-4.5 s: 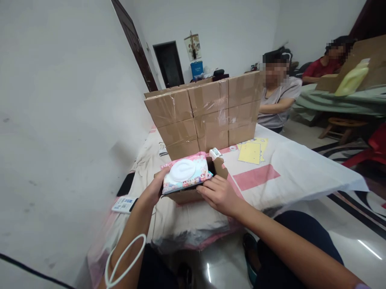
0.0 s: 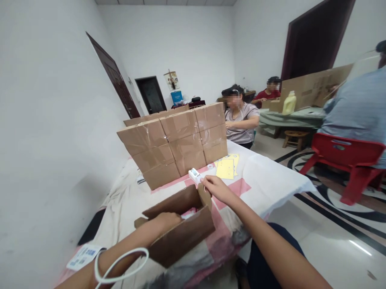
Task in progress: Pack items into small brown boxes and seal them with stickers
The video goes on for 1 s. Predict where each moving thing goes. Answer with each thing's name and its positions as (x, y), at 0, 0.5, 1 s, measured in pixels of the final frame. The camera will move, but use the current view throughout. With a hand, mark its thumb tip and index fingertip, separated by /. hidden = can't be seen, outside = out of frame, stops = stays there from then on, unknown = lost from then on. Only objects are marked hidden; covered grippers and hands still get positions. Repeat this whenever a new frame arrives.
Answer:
pink pack of wet wipes: (188, 214) (171, 222) hidden
left hand: (188, 214)/(180, 218) (123, 219)/(128, 228) (153, 226)/(157, 221)
right hand: (200, 180)/(205, 189) (191, 200)/(188, 208) (187, 210)/(190, 203)

